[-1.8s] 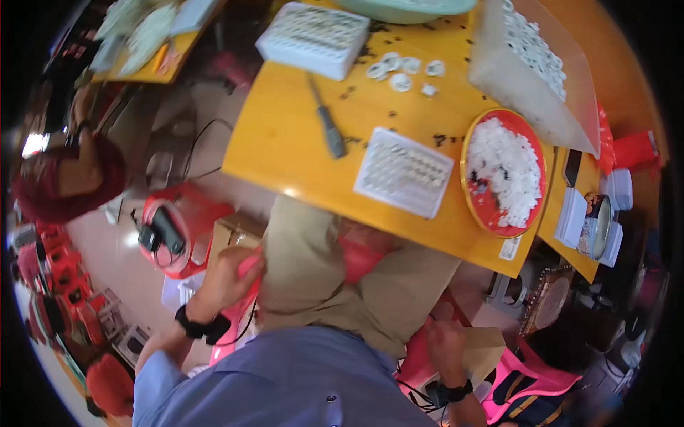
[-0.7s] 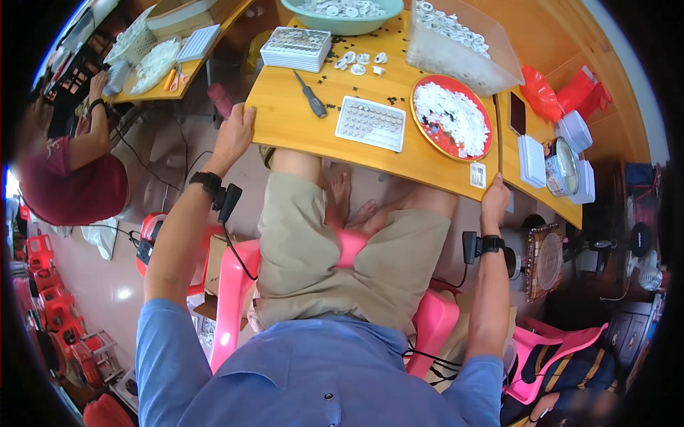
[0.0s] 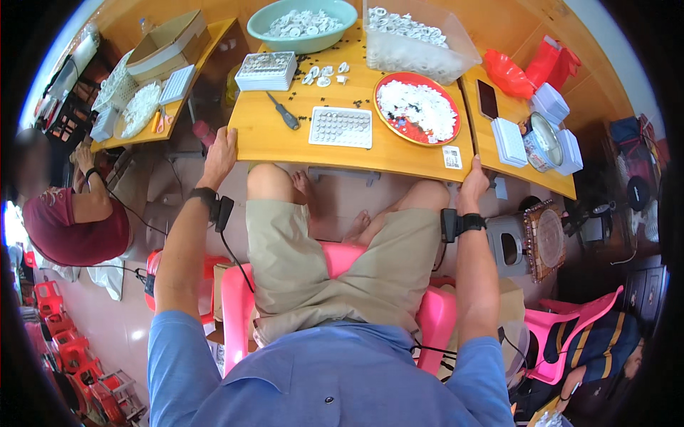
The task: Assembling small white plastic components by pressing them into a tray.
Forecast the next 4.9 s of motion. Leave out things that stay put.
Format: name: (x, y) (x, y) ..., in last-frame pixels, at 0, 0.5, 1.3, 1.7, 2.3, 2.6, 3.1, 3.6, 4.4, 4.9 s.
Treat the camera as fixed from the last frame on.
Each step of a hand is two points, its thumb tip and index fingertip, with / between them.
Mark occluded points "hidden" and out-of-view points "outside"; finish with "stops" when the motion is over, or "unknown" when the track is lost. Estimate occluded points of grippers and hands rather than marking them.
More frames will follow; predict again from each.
yellow wooden table: (351, 96) (344, 95) (348, 100) (350, 94) (344, 97) (344, 99) (339, 95) (326, 93) (326, 93) (338, 105)
left hand: (234, 137)/(233, 129) (232, 130)/(227, 125) (232, 131)/(230, 131) (231, 128)/(230, 129) (233, 140)/(232, 141) (231, 144)/(224, 152) (221, 127)/(213, 137) (206, 59)/(214, 67) (207, 130)/(214, 139) (222, 142)/(228, 156)
right hand: (477, 156)/(467, 167) (467, 161)/(455, 169) (465, 164)/(453, 173) (465, 162)/(453, 166) (467, 168)/(458, 172) (476, 176)/(469, 185) (487, 171)/(478, 177) (478, 159)/(469, 164) (478, 154)/(470, 165) (477, 153)/(467, 166)

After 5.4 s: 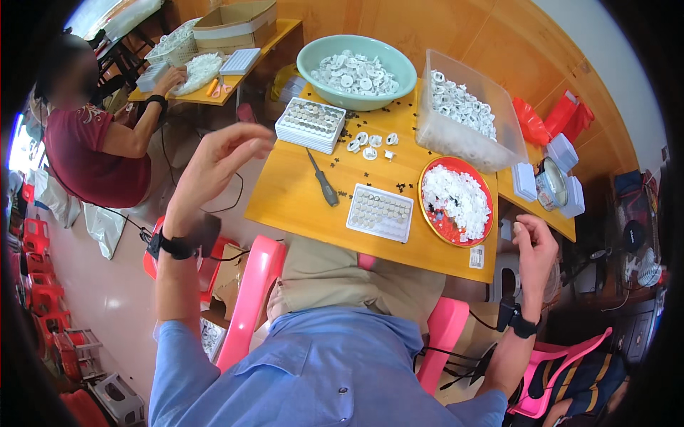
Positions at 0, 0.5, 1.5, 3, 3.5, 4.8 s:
round white plastic casing: (389, 155) (389, 155) (396, 153) (378, 222) stops
left hand: (258, 142)/(268, 137) (327, 145)/(338, 152) (383, 196)/(378, 204) (367, 214)/(381, 212) (367, 223)/(381, 220) (369, 220)/(380, 214)
right hand: (519, 227)/(521, 221) outside (401, 161)/(405, 157) (420, 211)/(424, 205) (425, 214)/(429, 210) (384, 229)/(385, 227)

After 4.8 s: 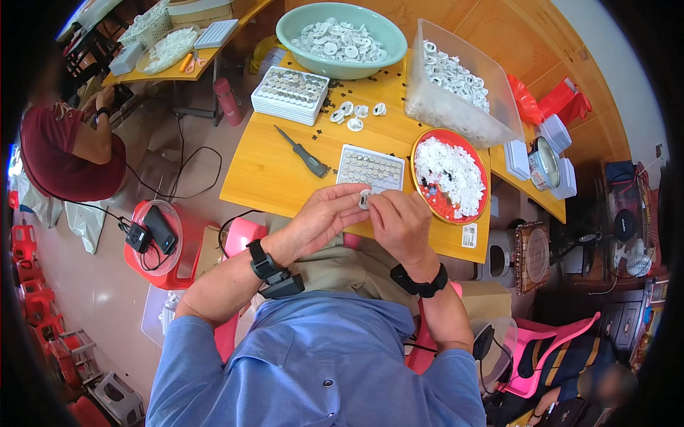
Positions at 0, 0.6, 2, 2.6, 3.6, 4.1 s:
left hand: (356, 194)/(368, 188) (357, 193)/(369, 190) (353, 192)/(366, 188) (357, 196)/(368, 192) (356, 198)/(367, 197) (364, 208)/(367, 204)
right hand: (373, 203)/(375, 201) (393, 189)/(387, 182) (375, 202)/(374, 197) (373, 201)/(373, 198) (369, 204)/(372, 198) (450, 186)/(452, 178)

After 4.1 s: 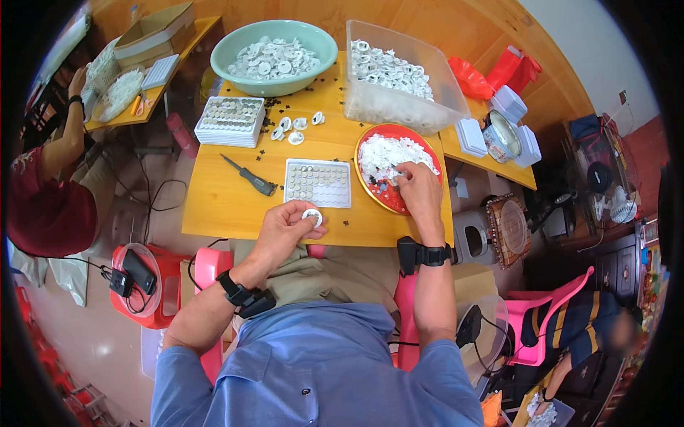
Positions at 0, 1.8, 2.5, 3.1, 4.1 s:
right hand: (401, 178)/(402, 170) (327, 212)/(327, 207) stops

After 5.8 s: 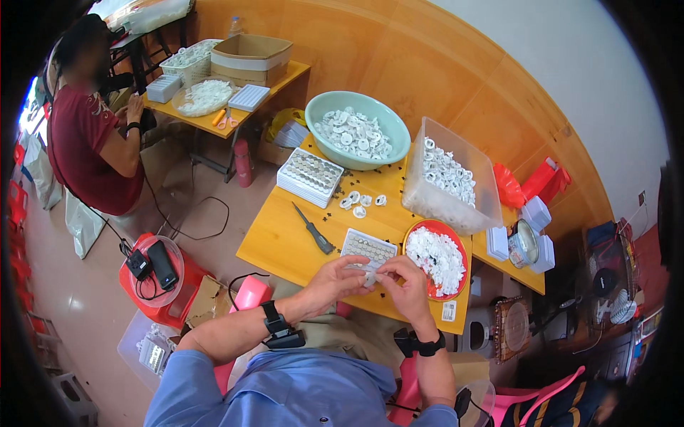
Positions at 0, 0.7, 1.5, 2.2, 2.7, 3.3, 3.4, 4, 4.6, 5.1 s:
round white plastic casing: (372, 276) (388, 128) hidden hidden hidden hidden hidden hidden hidden hidden
round white plastic casing: (359, 211) (359, 211) (367, 244) (365, 265) (358, 259) (350, 252) (351, 253) (361, 267) (360, 270) (341, 242)
left hand: (362, 276)/(368, 262) (355, 263)/(362, 255) (351, 250)/(353, 236) (358, 267)/(362, 258) (352, 264)/(359, 251) (341, 249)/(351, 242) (342, 250)/(353, 243) (351, 263)/(363, 257) (354, 267)/(365, 259) (333, 240)/(342, 231)
right hand: (383, 275)/(385, 265) (398, 174)/(398, 167) (376, 240)/(373, 234) (369, 268)/(368, 269) (383, 264)/(382, 263) (393, 267)/(390, 264) (394, 265)/(393, 261) (377, 270)/(380, 268) (369, 273)/(370, 271) (374, 267)/(372, 261)

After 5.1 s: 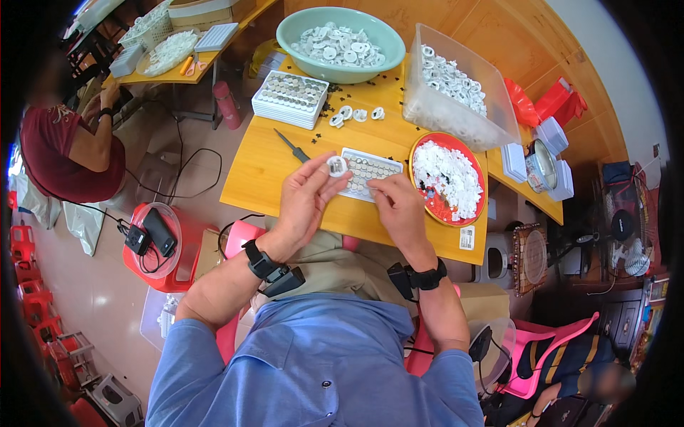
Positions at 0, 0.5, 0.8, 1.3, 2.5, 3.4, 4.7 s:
round white plastic casing: (337, 167) (342, 172) (353, 184) (351, 181) (359, 192) (357, 199) (362, 203)
left hand: (325, 165)/(335, 154) (330, 171)/(341, 160) (341, 180)/(355, 172) (339, 177)/(353, 169) (350, 188)/(361, 180) (350, 195)/(361, 190) (354, 197)/(367, 194)
right hand: (377, 192)/(374, 185) (377, 192)/(375, 186) (376, 190)/(375, 188) (374, 193)/(374, 188) (370, 195)/(372, 193) (366, 198)/(370, 192) (425, 183)/(429, 177)

